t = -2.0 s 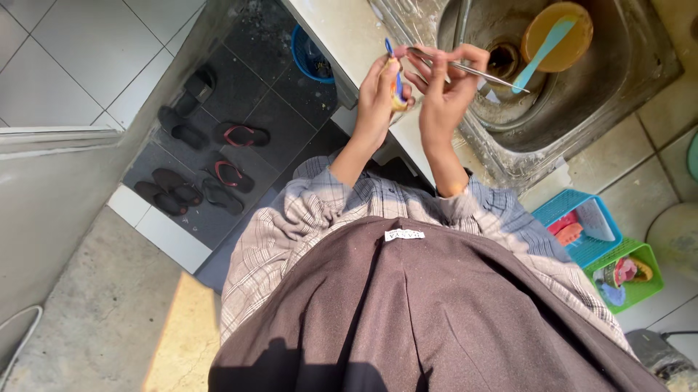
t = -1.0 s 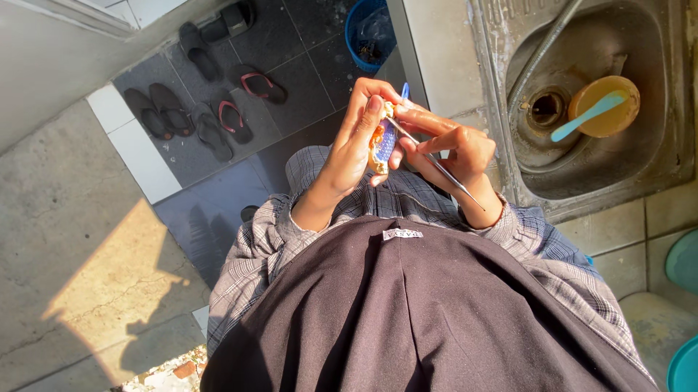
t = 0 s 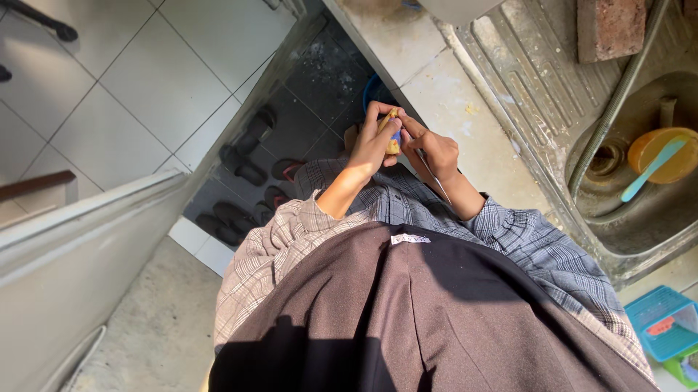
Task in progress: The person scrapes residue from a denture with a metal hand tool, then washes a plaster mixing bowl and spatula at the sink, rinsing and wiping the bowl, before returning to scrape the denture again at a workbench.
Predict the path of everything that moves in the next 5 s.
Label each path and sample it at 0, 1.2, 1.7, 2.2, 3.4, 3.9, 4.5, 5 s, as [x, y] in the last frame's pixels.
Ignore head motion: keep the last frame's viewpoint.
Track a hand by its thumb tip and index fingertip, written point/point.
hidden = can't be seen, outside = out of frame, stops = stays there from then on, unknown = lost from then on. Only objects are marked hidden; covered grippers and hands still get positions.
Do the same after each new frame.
yellow denture mold on blue tray: [393, 134] [489, 134] [458, 140] [481, 151] stops
thin metal hand tool: [428, 168] [609, 244] [520, 252] [565, 270] stops
orange mixing bowl: [663, 156] [663, 156] [663, 156] [663, 156] [634, 168] [648, 177] [640, 160] [598, 154]
light blue spatula: [653, 169] [653, 169] [653, 169] [653, 169] outside outside outside outside
left hand: [398, 120]/[395, 114] [480, 136]/[491, 115] [443, 142]/[459, 117] [557, 160]/[569, 150] [611, 149]/[629, 117] [628, 153]/[636, 123] [621, 138]/[607, 95] [546, 107]/[567, 115]
right hand: [402, 134]/[416, 145] [563, 207]/[555, 199] [489, 257]/[499, 261] [612, 170]/[612, 174] [619, 179]/[620, 152] [623, 180]/[645, 160] [623, 178]/[634, 159] outside

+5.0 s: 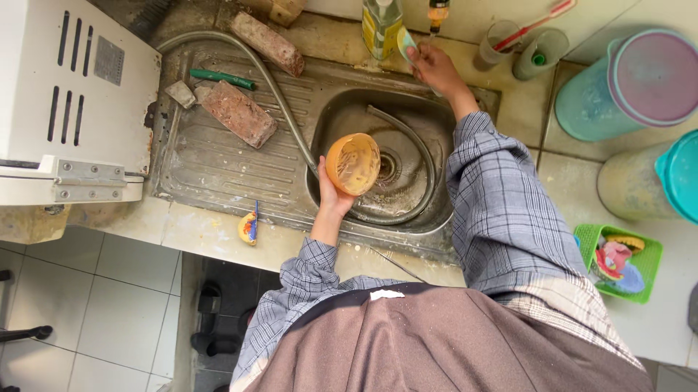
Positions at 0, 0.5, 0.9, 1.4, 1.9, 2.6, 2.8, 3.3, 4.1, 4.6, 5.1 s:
orange mixing bowl: [353, 163] [380, 130] [414, 81] [453, 88] [473, 102] [452, 82] [421, 71] [417, 104] [386, 124] stops
light blue spatula: [416, 57] [438, 65] [464, 77] [496, 62] [524, 81] [503, 99] [467, 94] [484, 82] [453, 93] [425, 134] [406, 148]
left hand: [320, 155]/[349, 146] [342, 118]/[380, 114] [393, 76]/[422, 75] [426, 59]/[428, 58] [455, 32]/[448, 50] [416, 41]/[413, 43] [384, 57]/[421, 56] [396, 69]/[422, 82] [358, 103]/[385, 104] [366, 109]/[365, 101] [357, 107]/[369, 102]
right hand: [400, 40]/[399, 49] [421, 45]/[414, 42] [434, 69]/[441, 52] [483, 72]/[491, 63] [505, 92]/[512, 84] [480, 83]/[483, 74] [448, 75]/[455, 66] [461, 80]/[442, 64] [434, 99]/[408, 93] [411, 130]/[401, 117] [396, 151]/[386, 134]

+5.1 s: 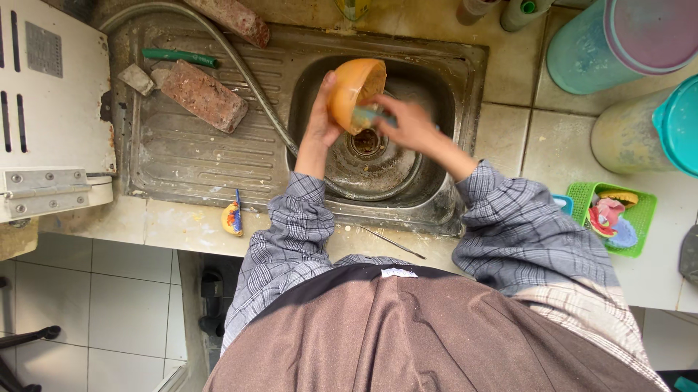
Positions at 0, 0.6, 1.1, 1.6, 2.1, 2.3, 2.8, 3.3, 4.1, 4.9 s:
orange mixing bowl: [358, 95] [360, 93] [359, 86] [347, 106] [350, 150] [347, 158] [341, 164] [349, 163] [349, 164] [342, 150]
light blue spatula: [384, 119] [405, 70] [375, 115] [387, 106] [395, 137] [387, 139] [362, 181] [369, 152] [368, 165] [354, 183]
left hand: [329, 74]/[344, 67] [337, 75]/[345, 64] [331, 80]/[333, 65] [307, 92]/[339, 83] [313, 133]/[334, 117] [310, 145]/[332, 133] [304, 156]/[321, 146] [311, 148]/[339, 138] [311, 140]/[333, 140] [301, 141]/[326, 129]
right hand: [376, 121]/[364, 103] [404, 73]/[380, 59] [373, 119]/[368, 101] [384, 109]/[375, 95] [391, 141]/[362, 134] [392, 144]/[361, 132] [366, 195]/[356, 176] [388, 164]/[367, 146] [381, 175]/[359, 159] [359, 187]/[345, 166]

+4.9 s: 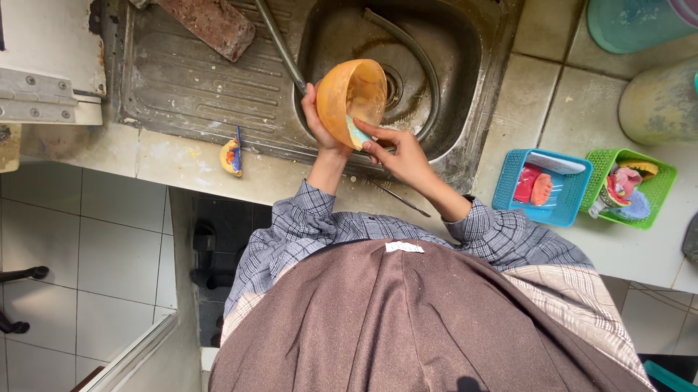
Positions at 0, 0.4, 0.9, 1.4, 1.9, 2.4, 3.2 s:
orange mixing bowl: [352, 102] [360, 101] [369, 80] [368, 92] [376, 120] [381, 127] [372, 116]
light blue spatula: [363, 137] [366, 139] [406, 130] [429, 142] [388, 164] [388, 158] [397, 147]
left hand: [309, 88]/[337, 76] [314, 82]/[344, 76] [340, 90]/[362, 68] [357, 83]/[360, 71] [346, 92]/[376, 92] [349, 100]/[374, 98] [330, 113]/[360, 86]
right hand: [367, 142]/[355, 117] [367, 142]/[359, 116] [409, 142]/[400, 110] [440, 155]/[430, 135] [391, 168]/[379, 139] [399, 170]/[390, 142] [413, 152]/[394, 132]

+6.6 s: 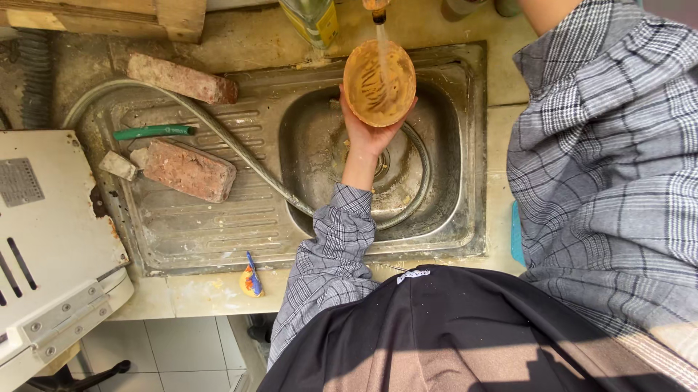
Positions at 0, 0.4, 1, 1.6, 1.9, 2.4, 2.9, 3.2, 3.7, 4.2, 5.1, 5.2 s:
orange mixing bowl: [380, 84] [387, 99] [388, 118] [369, 110] [325, 115] [384, 107] [389, 119] [381, 120] [385, 117] [383, 129] [396, 147] [401, 149]
light blue spatula: hidden [371, 22] [391, 94] [404, 137] [393, 88] [418, 102] [400, 86] [392, 87] [385, 86] [413, 139] [413, 117] [419, 122]
left hand: [340, 86]/[378, 69] [350, 96]/[388, 84] [354, 112]/[388, 107] [340, 107]/[350, 99] [333, 110]/[295, 110] [354, 92]/[389, 82] [370, 100]/[367, 95] [362, 109]/[361, 91] [364, 94]/[360, 97] [385, 145]/[401, 162] [399, 138]/[402, 131] [404, 139]/[400, 131]

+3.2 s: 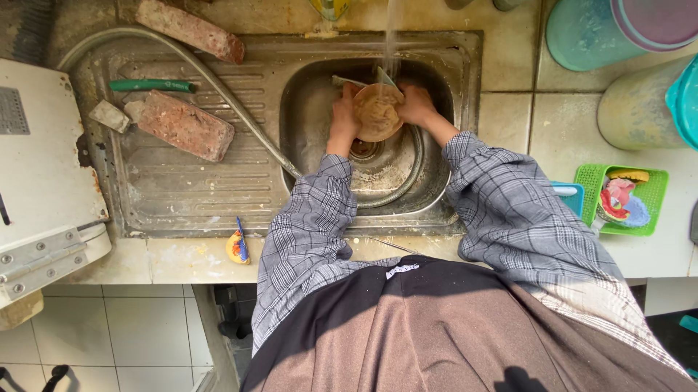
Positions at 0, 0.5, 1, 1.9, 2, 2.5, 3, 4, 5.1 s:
orange mixing bowl: [377, 112] [381, 110] [380, 120] [392, 133] [396, 136] [381, 154] [369, 140] [369, 56] [395, 76]
light blue spatula: [389, 82] [383, 81] [406, 131] [410, 106] [416, 109] [421, 135] [403, 121] [407, 70] [451, 57]
left hand: [360, 98]/[361, 82] [363, 85]/[359, 88] [380, 134]/[393, 152] [397, 122]/[398, 121] [401, 124]/[396, 120] [394, 151]/[370, 143] [386, 161]/[367, 141] [352, 47]/[347, 33] [362, 44]/[391, 39]
right hand: [390, 105]/[391, 90] [378, 96]/[385, 78] [391, 117]/[383, 124] [389, 130]/[407, 120] [392, 132]/[407, 122] [381, 145]/[394, 140] [367, 115]/[368, 116] [395, 32]/[386, 37] [425, 57]/[403, 42]

